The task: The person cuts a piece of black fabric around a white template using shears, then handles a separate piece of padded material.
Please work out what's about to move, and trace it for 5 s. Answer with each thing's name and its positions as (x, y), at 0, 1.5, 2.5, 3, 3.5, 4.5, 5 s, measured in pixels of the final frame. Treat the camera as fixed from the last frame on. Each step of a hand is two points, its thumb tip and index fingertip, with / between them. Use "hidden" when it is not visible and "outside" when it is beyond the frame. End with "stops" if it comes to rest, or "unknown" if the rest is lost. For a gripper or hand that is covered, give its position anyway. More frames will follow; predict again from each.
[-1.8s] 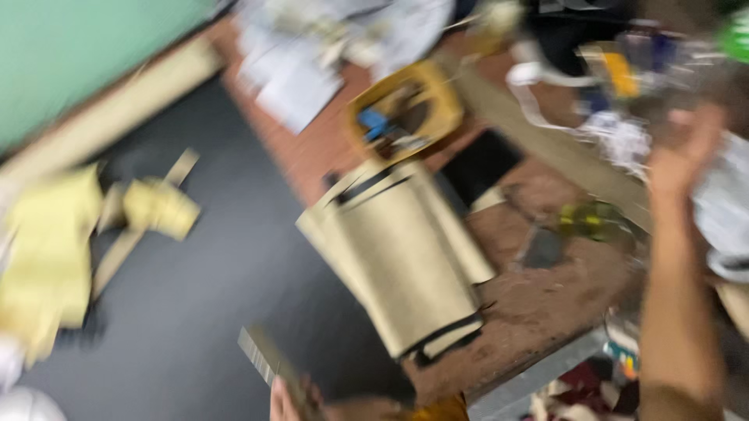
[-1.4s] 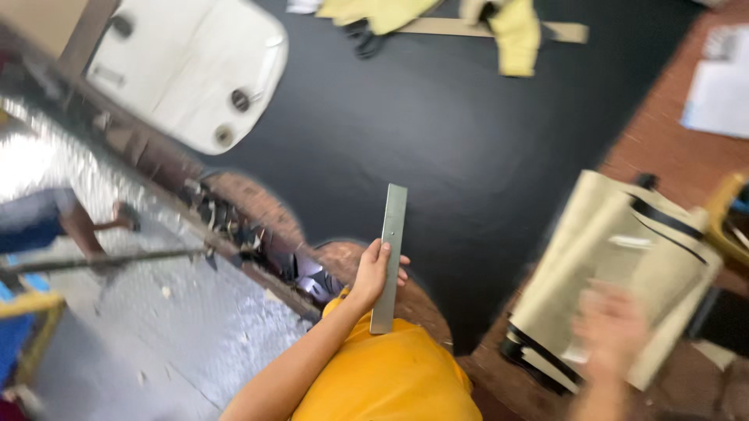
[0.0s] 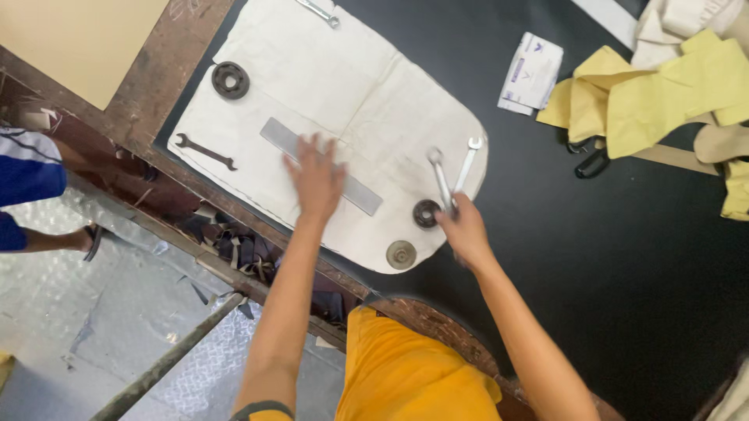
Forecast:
flat steel ruler: (321, 166) (306, 134) (306, 134) (306, 134) (297, 117) (285, 167) (284, 169)
large silver combination wrench: (445, 193) (396, 44) stops
dark round ball bearing: (427, 213) (427, 213) (414, 199) (407, 182) stops
brass-coloured metal disc: (401, 254) (401, 254) (401, 254) (401, 254) (401, 254) (401, 254) (382, 219)
left hand: (344, 167)/(331, 140) (424, 153)/(434, 125) (424, 170)/(447, 145) (367, 94)/(383, 80) (316, 80)/(335, 70) (294, 169)/(303, 157) (383, 200)/(401, 188)
right hand: (439, 213)/(447, 198) (441, 191)/(451, 170) (399, 206)/(431, 196) (440, 208)/(450, 206) (335, 165)/(348, 140) (390, 234)/(398, 226) (380, 219)/(391, 210)

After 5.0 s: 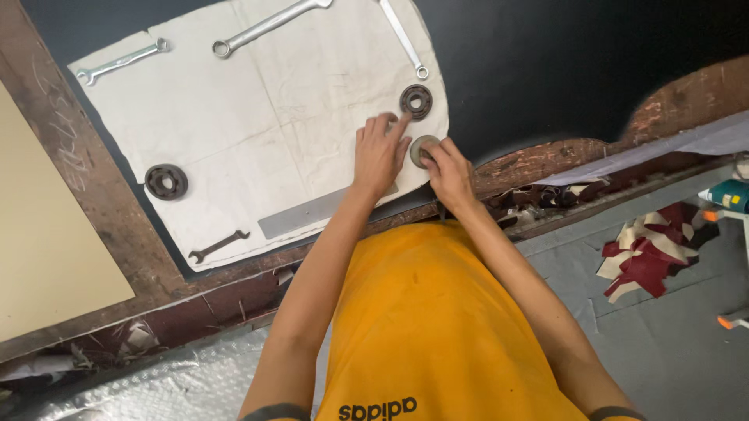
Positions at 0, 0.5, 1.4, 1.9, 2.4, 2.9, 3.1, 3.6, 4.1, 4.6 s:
medium silver combination wrench: (399, 32) (399, 32) (399, 32) (399, 32) (399, 32) outside outside (383, 14) stops
brass-coloured metal disc: (426, 152) (419, 154) (406, 150) stops
left hand: (410, 141)/(411, 115) (420, 122)/(416, 78) (424, 128)/(421, 86) (416, 120)/(410, 83) (394, 43)/outside (381, 40)/outside (378, 44)/(367, 5) (376, 36)/outside (379, 51)/(369, 10) (375, 49)/(365, 10)
right hand: (425, 157)/(425, 140) (424, 168)/(423, 145) (434, 159)/(440, 135) (441, 153)/(447, 131) (453, 152)/(454, 132) (376, 25)/outside (381, 13)/outside (402, 5)/outside (445, 29)/(447, 4) outside

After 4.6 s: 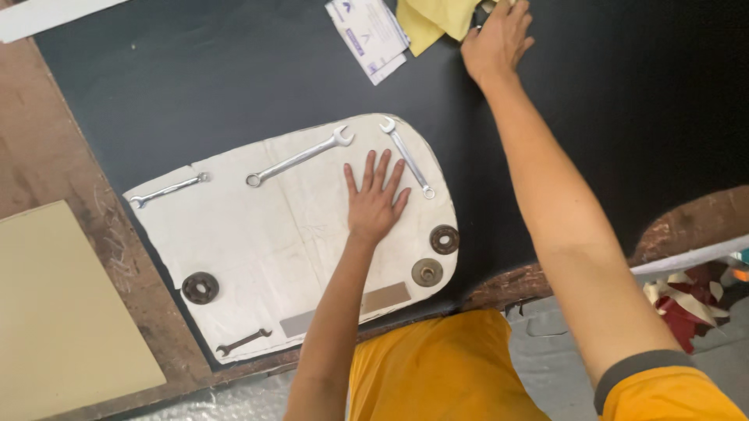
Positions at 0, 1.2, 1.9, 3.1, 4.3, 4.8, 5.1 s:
black-handled shears: (483, 14) (488, 292) (433, 312) (334, 304) (286, 301) (298, 301) (299, 291)
left hand: (408, 188)/(401, 157) (405, 185)/(402, 157) (192, 374)/(185, 367) (296, 381)/(293, 372) (197, 307)/(206, 294) (329, 255)/(348, 247) (329, 253)/(347, 243)
right hand: (474, 30)/outside (481, 328)/(476, 315) (465, 345)/(452, 331) (373, 320)/(364, 316) (266, 334)/(273, 316) (266, 327)/(272, 312) (265, 315)/(271, 301)

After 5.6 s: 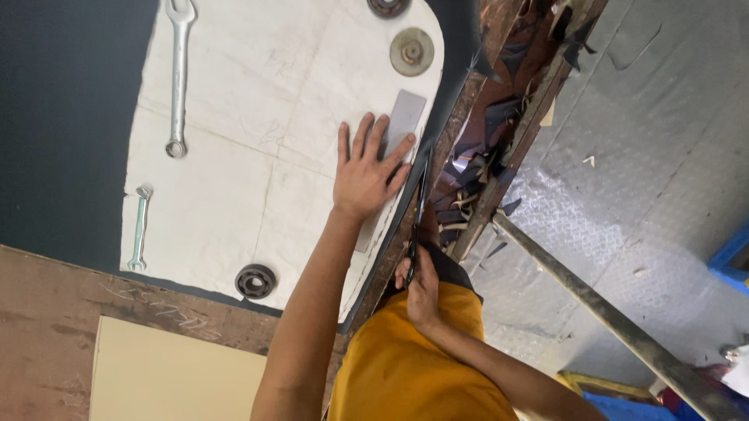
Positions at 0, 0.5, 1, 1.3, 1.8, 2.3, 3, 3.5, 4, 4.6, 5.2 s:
black-handled shears: (418, 216) (423, 205) (427, 188) (429, 178) (433, 166) (437, 155) (446, 142) (460, 130) (481, 112) (500, 91) (535, 69)
left hand: (408, 167)/(412, 139) (407, 164)/(409, 133) (406, 161)/(408, 132) (406, 162)/(408, 131) (406, 165)/(408, 135) (406, 166)/(409, 135) (407, 169)/(408, 139) (411, 168)/(413, 139) (418, 168)/(421, 139) (430, 164)/(432, 134) (445, 171)/(450, 144)
right hand: (409, 262)/(404, 246) (414, 250)/(410, 232) (416, 235)/(412, 219) (421, 226)/(416, 212) (424, 210)/(419, 197) (430, 204)/(423, 193) (445, 188)/(438, 178) (466, 178)/(458, 169) (496, 159)/(483, 152) (523, 133)/(511, 129) (577, 117)/(558, 109)

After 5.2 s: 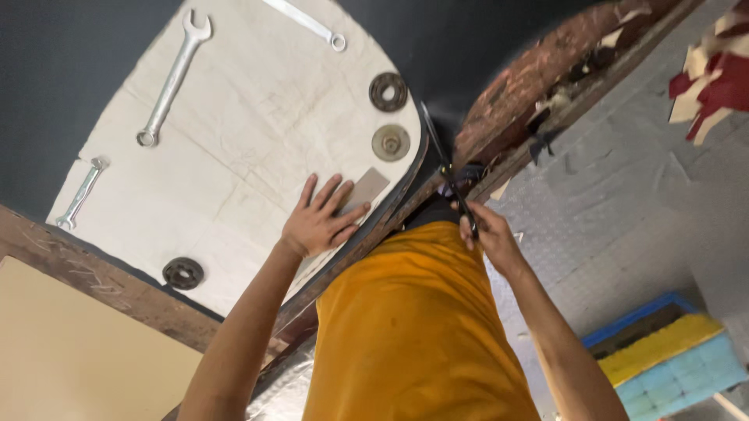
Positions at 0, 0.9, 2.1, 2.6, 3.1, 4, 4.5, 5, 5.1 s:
black-handled shears: (447, 171) (454, 145) (454, 96) (450, 71) (435, 49) (411, 8) outside outside outside
left hand: (355, 223)/(366, 202) (366, 228)/(379, 207) (364, 47)/(352, 19) (363, 42)/(349, 10) (364, 42)/(352, 8) (369, 41)/(352, 4) stops
right hand: (463, 220)/(453, 207) (474, 195)/(461, 182) (480, 137)/(468, 131) (483, 115)/(471, 109) (470, 93)/(458, 87) (451, 43)/(440, 41) (449, 20)/(438, 19) outside outside

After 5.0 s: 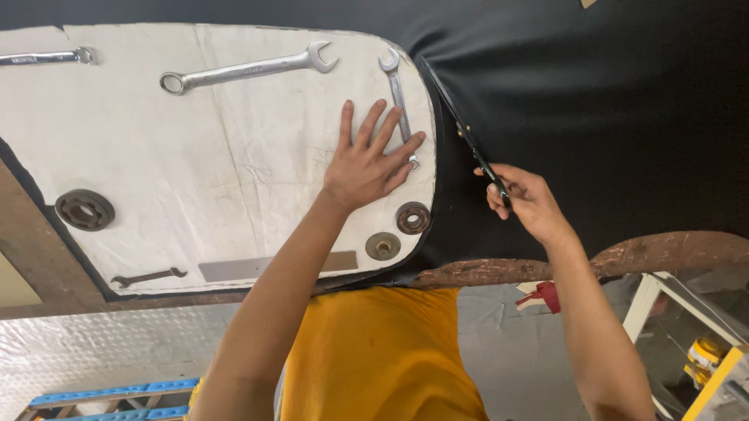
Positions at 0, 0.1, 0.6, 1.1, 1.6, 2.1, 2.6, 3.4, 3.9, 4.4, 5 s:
black-handled shears: (466, 134) (467, 132) (471, 110) (472, 99) (472, 78) (470, 63) (462, 47) (440, 29) (410, 26) (384, 25) (353, 22)
left hand: (411, 167)/(421, 135) (412, 168)/(423, 137) (415, 166)/(426, 135) (417, 168)/(426, 135) (417, 166)/(425, 132) (420, 165)/(427, 132) (421, 164)/(426, 131) (426, 161)/(431, 128) (431, 162)/(433, 125) (434, 160)/(435, 125) (432, 170)/(440, 126)
right hand: (487, 189)/(477, 174) (489, 182)/(480, 169) (508, 165)/(493, 148) (515, 143)/(498, 130) (526, 117)/(506, 109) (538, 89)/(510, 80) (542, 62)/(507, 54) (516, 37)/(484, 38) (478, 29)/(450, 31) (453, 18)/(424, 23) (419, 18)/(388, 14)

